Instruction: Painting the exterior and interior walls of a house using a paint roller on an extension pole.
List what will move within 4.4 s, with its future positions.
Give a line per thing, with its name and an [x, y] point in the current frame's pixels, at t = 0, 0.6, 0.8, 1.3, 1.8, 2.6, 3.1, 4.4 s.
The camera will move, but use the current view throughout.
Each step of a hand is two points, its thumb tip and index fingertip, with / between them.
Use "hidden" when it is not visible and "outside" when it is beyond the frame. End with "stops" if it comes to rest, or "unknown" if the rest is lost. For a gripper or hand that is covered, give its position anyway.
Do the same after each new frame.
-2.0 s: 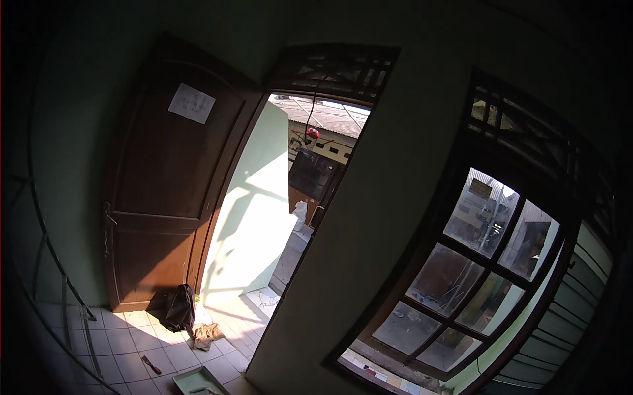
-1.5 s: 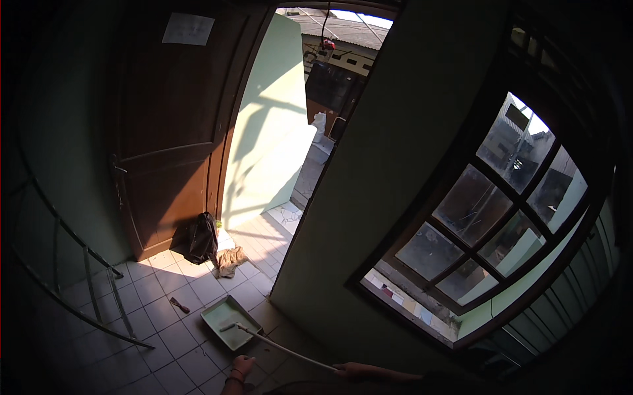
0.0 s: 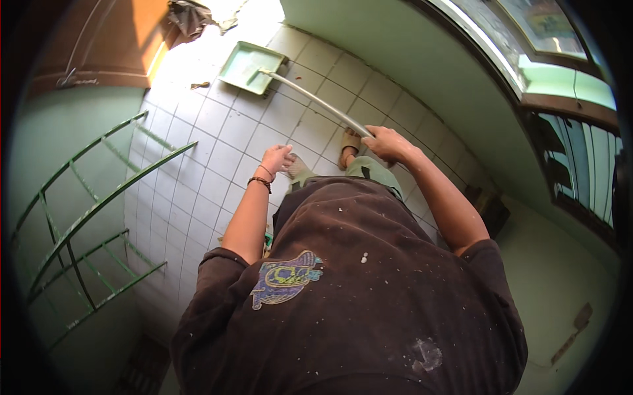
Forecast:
paint roller on extension pole: [318, 101] [300, 103] [286, 107] [242, 52] [124, 52] [54, 170] [32, 160] outside
left hand: [290, 146]/[288, 150] [249, 225]/[249, 225] [250, 211]/[250, 215] [242, 91]/[249, 100] [170, 38]/[180, 42] [93, 164]/[101, 171] [77, 140]/[80, 150] [123, 1]/[119, 8]
right hand: [367, 140]/[368, 137] [375, 156]/[385, 153] [356, 152]/[368, 159] [370, 136]/[377, 133] [291, 90]/[299, 83] [178, 140]/[184, 132] [142, 145]/[145, 133] [164, 1]/outside

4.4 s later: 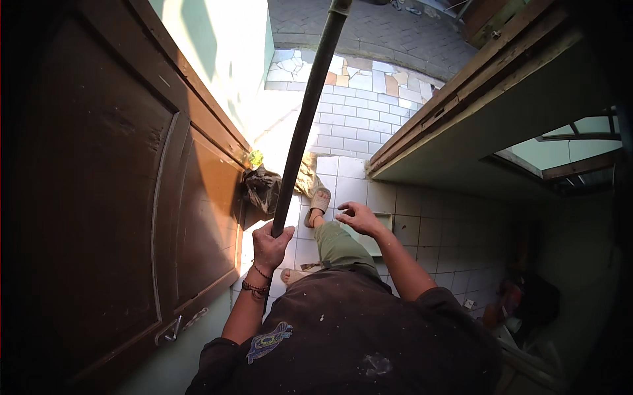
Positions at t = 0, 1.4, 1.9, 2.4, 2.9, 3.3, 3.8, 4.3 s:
paint roller on extension pole: [305, 123] outside outside [474, 8] [534, 64] [554, 93] [574, 119] [596, 136]
left hand: [291, 227]/[283, 238] outside/[374, 1] outside/[397, 2] [457, 19]/[452, 20] [509, 59]/[506, 58] [529, 84]/[525, 83] [557, 107]/[553, 106] [569, 124]/[570, 126]
right hand: [337, 217]/[341, 209] [354, 58]/[358, 59] [374, 50]/[376, 52] [415, 58]/[416, 61] [462, 75]/[462, 80] [496, 97]/[495, 102] [516, 113]/[514, 117] [559, 131]/[560, 134]

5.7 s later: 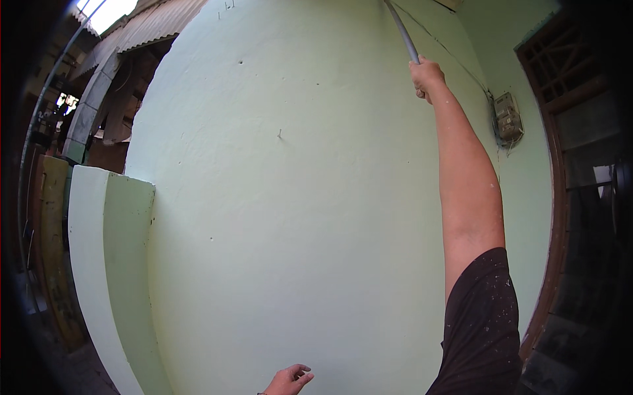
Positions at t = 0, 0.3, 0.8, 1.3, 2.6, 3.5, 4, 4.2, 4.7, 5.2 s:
paint roller on extension pole: [400, 25] [400, 29] [401, 37] [415, 39] [419, 59] [425, 78] [423, 83] [429, 85] [427, 45] [451, 120]
left hand: [312, 375]/[309, 369] [315, 376]/[312, 370] [318, 387]/[319, 384] outside/[315, 391] outside outside outside outside outside outside
right hand: [414, 64]/[422, 56] [416, 66]/[422, 57] [421, 90]/[424, 72] [436, 87]/[440, 74] [440, 136]/[449, 118] [451, 158]/[458, 132] [443, 160]/[451, 135] [444, 165]/[454, 144] [443, 92]/[446, 82] [473, 216]/[478, 187]

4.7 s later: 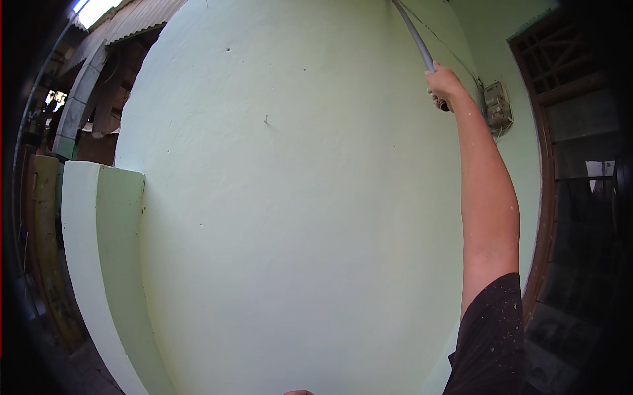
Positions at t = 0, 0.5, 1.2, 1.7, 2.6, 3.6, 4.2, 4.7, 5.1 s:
paint roller on extension pole: [414, 32] [436, 105] [436, 114] [443, 65] [461, 169] [485, 131] [454, 57] [429, 71] [407, 47]
left hand: outside outside outside outside outside outside outside outside/[331, 392] [323, 391]/[319, 385]
right hand: [430, 78]/[434, 68] [458, 200]/[463, 171] [456, 225]/[465, 192] [465, 135]/[469, 112] [475, 310]/[488, 276] [489, 265]/[502, 230] [465, 109]/[461, 112] [433, 112]/[426, 117] [408, 80]/[406, 78]

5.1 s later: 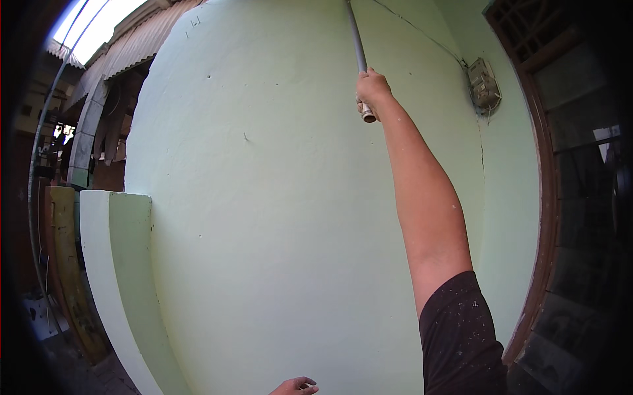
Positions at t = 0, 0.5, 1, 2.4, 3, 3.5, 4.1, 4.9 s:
paint roller on extension pole: [358, 44] [355, 79] [356, 95] [370, 95] [369, 112] [378, 110] [381, 118] [354, 239]
left hand: [317, 389]/[315, 383] outside/[322, 392] outside outside outside outside outside outside/[342, 387]
right hand: [363, 77]/[366, 75] [361, 119]/[371, 112] [359, 139]/[369, 132] [382, 143]/[388, 136] [378, 167]/[382, 158] [388, 173]/[391, 166] [387, 184]/[387, 187] outside

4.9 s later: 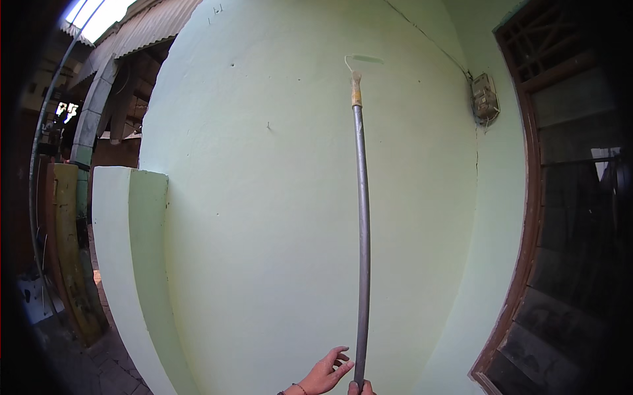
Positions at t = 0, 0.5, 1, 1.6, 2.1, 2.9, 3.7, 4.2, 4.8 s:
paint roller on extension pole: [364, 222] [305, 254] [265, 226] [247, 252] [225, 249] [209, 230] [177, 165] [194, 200] [216, 186]
left hand: [353, 364]/[349, 354] [326, 348]/[318, 357] [267, 312]/[264, 317] [234, 318]/[233, 318] [215, 311]/[216, 312] [197, 280]/[191, 281] [178, 187]/[175, 192] [190, 233]/[185, 237] [217, 210]/[212, 212]
right hand: [353, 384]/[352, 384] outside [268, 385]/[260, 392] outside [214, 393]/outside [199, 381]/[203, 388] [149, 296]/[152, 309] [177, 340]/[181, 352] [187, 316]/[191, 326]

